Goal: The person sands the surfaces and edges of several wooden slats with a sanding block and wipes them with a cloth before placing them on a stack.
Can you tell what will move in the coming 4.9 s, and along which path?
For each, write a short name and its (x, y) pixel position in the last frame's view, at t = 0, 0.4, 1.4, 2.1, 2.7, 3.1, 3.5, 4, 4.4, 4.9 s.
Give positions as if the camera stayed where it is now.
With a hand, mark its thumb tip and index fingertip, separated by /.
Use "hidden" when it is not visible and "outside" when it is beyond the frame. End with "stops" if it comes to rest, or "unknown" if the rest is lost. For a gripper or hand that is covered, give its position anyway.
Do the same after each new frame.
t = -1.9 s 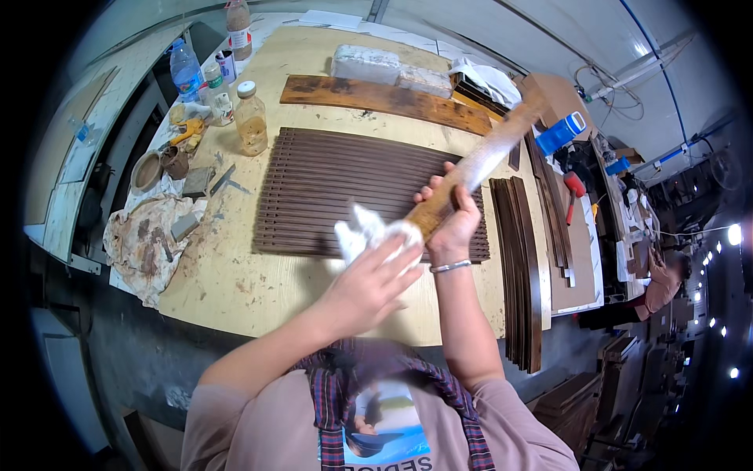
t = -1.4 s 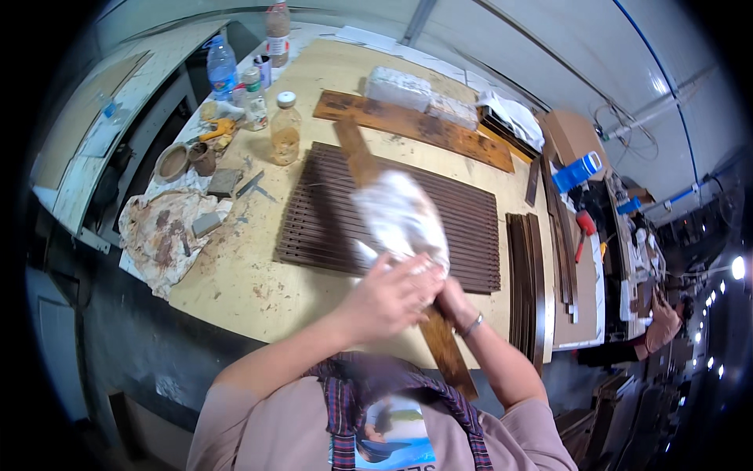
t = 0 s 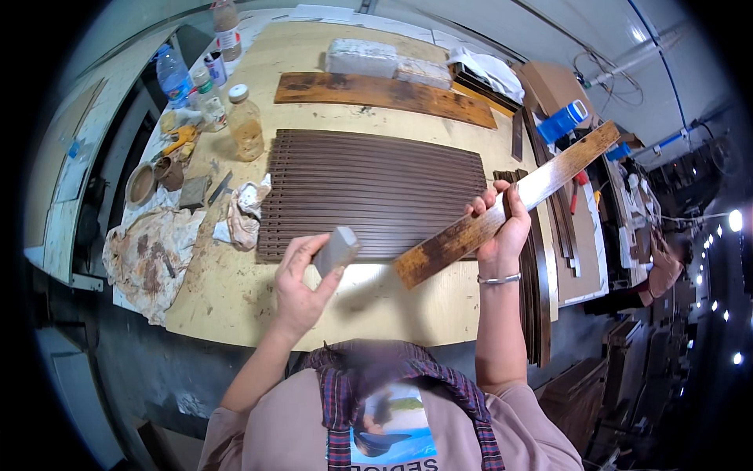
dark wooden slat: (513, 203) (504, 218) (362, 283) (383, 269) (374, 281) (401, 255) (502, 204) (493, 220) (487, 213) (447, 208)
stained white cloth: (241, 215) (241, 215) (241, 215) (241, 215) (241, 215) (241, 215) (241, 215) (241, 215) (241, 215) (255, 202)
gray sanding block: (337, 251) (366, 242) (284, 192) (267, 212) (250, 203) (286, 222) (373, 278) (372, 255) (278, 238) (186, 242)
left hand: (340, 268)/(330, 237) (370, 268)/(363, 234) (290, 205)/(282, 183) (275, 216)/(271, 205) (253, 209)/(254, 197) (294, 225)/(290, 217) (372, 290)/(362, 257) (364, 267)/(358, 240) (287, 247)/(275, 230) (256, 229)/(245, 191)
right hand: (517, 186)/(501, 185) (514, 196)/(501, 197) (425, 355)/(435, 341) (432, 361)/(436, 343) (442, 366)/(420, 341) (449, 350)/(432, 337) (527, 182)/(503, 175) (510, 203)/(485, 193) (495, 210)/(465, 200) (459, 198)/(424, 198)

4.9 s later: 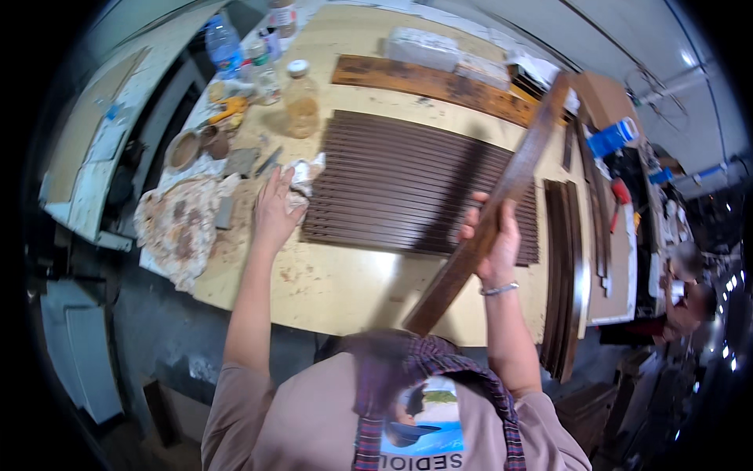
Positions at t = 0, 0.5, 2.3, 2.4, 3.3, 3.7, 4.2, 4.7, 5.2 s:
dark wooden slat: (499, 210) (476, 209) (417, 288) (415, 290) (408, 293) stops
stained white cloth: (301, 181) (441, 200) (363, 197) (357, 193) (344, 209) (341, 213) stops
left hand: (298, 209)/(291, 169) (420, 192)/(433, 164) (361, 219)/(351, 192) (362, 223)/(349, 200) (358, 238)/(339, 227) (357, 239)/(337, 226) stops
right hand: (512, 201)/(478, 196) (490, 197)/(458, 194) (474, 344)/(460, 349) (475, 347)/(461, 346) (471, 354)/(465, 369) stops

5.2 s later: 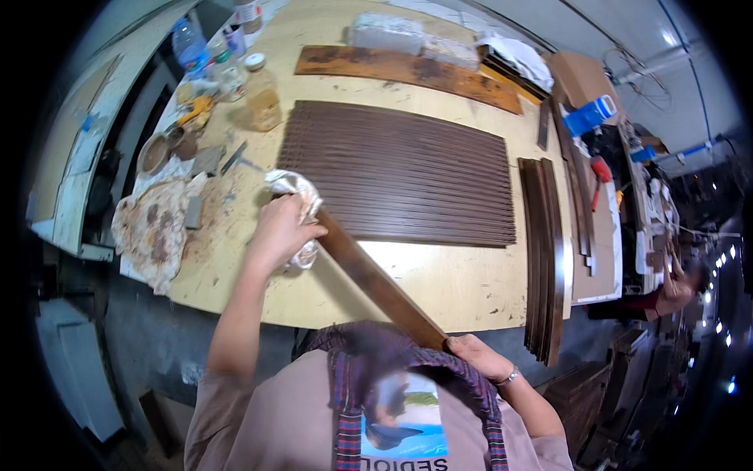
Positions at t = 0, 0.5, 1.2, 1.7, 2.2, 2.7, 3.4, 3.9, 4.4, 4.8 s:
dark wooden slat: (375, 280) (538, 238) (566, 261) stops
dark wooden slat: (393, 239) (393, 239) (398, 239) (379, 246) (402, 282) (401, 284) (422, 209) (513, 145) (392, 208) (396, 246)
stained white cloth: (299, 200) (284, 229) (316, 238) (305, 232) (238, 203) (292, 129) (320, 124) (410, 290) (421, 200) (297, 159)
left hand: (317, 227)/(303, 213) (282, 209)/(281, 209) (310, 231)/(311, 224) (322, 248)/(318, 238) (269, 225)/(278, 219) (295, 184)/(301, 168) (311, 122)/(313, 104) (369, 278)/(386, 268) (410, 182)/(417, 161) (277, 128)/(281, 101)
right hand: (446, 340)/(440, 352) (532, 305)/(543, 308) (450, 252)/(458, 241) (418, 258)/(425, 251) (445, 312)/(447, 315) (437, 321)/(449, 323) (447, 293)/(436, 271) (541, 154)/(501, 141) (435, 220)/(420, 246) (442, 272)/(420, 305)

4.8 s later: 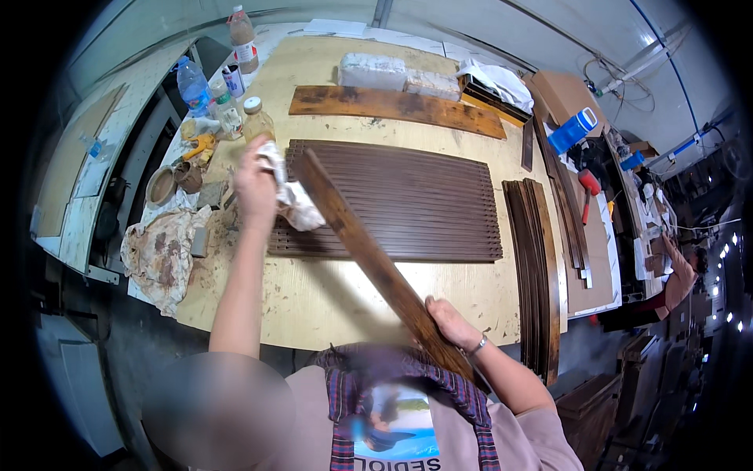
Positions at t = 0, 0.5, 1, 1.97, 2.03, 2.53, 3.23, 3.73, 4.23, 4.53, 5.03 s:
dark wooden slat: (386, 273) (467, 178) (487, 192) (488, 186) (488, 176) (378, 276) (381, 324) (398, 298) (523, 213) (488, 225) (486, 236)
stained white cloth: (289, 194) (409, 293) (342, 251) (321, 277) stops
gray sanding block: (200, 241) (200, 241) (200, 241) (200, 241) (200, 241) (207, 234) (301, 245) (321, 237) (326, 238) (351, 273) (382, 281)
left hand: (272, 167)/(275, 142) (412, 278)/(429, 258) (389, 275)/(391, 254) (298, 262)/(305, 254) (247, 244)/(253, 235) (213, 244)/(203, 229) (280, 259)/(294, 240) (310, 255)/(312, 227) (320, 249)/(319, 234) (352, 294)/(339, 263) (367, 291)/(370, 268)
right hand: (426, 293)/(409, 325) (496, 176)/(454, 172) (521, 185)/(484, 168) (471, 202)/(466, 203) (463, 217)/(464, 215) (423, 349)/(432, 331) (432, 376)/(442, 360) (427, 373)/(429, 353) (503, 232)/(510, 220) (503, 203)/(506, 203) (504, 211)/(499, 214)

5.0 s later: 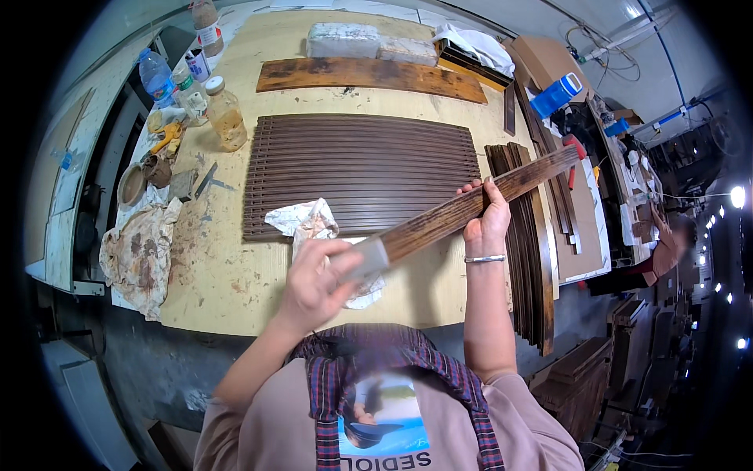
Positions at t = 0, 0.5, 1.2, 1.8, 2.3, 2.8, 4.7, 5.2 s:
dark wooden slat: (473, 205) (471, 193) (476, 204) (460, 189) (467, 183) (570, 210) hidden hidden
dark wooden slat: (355, 234) (355, 234) (355, 234) (355, 234) (355, 234) (355, 234) (349, 249) (446, 167)
stained white cloth: (313, 231) (313, 231) (313, 231) (313, 231) (358, 236) (335, 282) (327, 234) (296, 172)
gray sanding block: (365, 260) (347, 201) (344, 248) (167, 239) stops
left hand: (349, 272)/(350, 247) (347, 214)/(337, 193) (342, 263)/(337, 240) (241, 240)/(228, 217) (356, 246)/(370, 218) (294, 296)/(305, 290) (315, 253)/(324, 238) (277, 177)/(280, 139)
right hand: (491, 178)/(486, 181) (496, 168)/(479, 168) (502, 188)/(495, 173) (470, 169)/(461, 176) (448, 174)/(459, 180) (554, 220)/(562, 216) (393, 319)/(414, 303) (440, 238)/(428, 214)

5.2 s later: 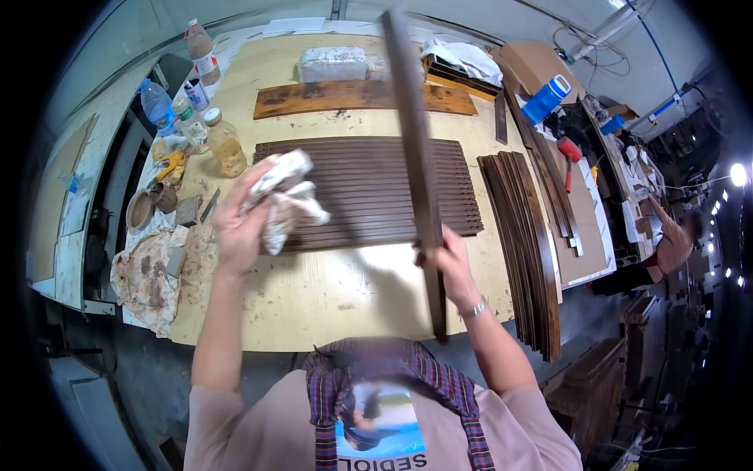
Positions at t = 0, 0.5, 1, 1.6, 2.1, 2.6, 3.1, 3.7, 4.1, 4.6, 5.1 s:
dark wooden slat: (424, 183) (457, 184) (378, 285) (355, 282) (370, 262) (330, 248) (443, 137) (346, 258) (364, 300) (386, 319) (396, 278)
stained white cloth: (286, 198) (311, 282) (334, 227) (270, 222) (330, 281) (237, 208) (360, 290) (309, 261) stops
gray sanding block: (174, 260) (174, 260) (174, 260) (174, 260) (174, 260) (174, 260) (174, 260) (174, 260) (175, 267) (261, 263) (269, 231)
left hand: (270, 203)/(270, 169) (305, 284)/(313, 269) (317, 214)/(318, 196) (279, 199)/(284, 201) (359, 264)/(349, 266) (236, 181)/(238, 178) (367, 310)/(365, 284) (343, 276)/(344, 270) (183, 275)/(171, 259) (261, 284)/(266, 258) (278, 245)/(265, 215)
right hand: (427, 251)/(416, 229) (485, 166)/(442, 170) (410, 296)/(408, 327) (403, 323)/(395, 338) (413, 314)/(403, 336) (391, 336)/(399, 308) (460, 147)/(424, 134) (381, 335)/(377, 304) (406, 335)/(410, 318) (429, 349)/(433, 332) (426, 347)/(412, 329)

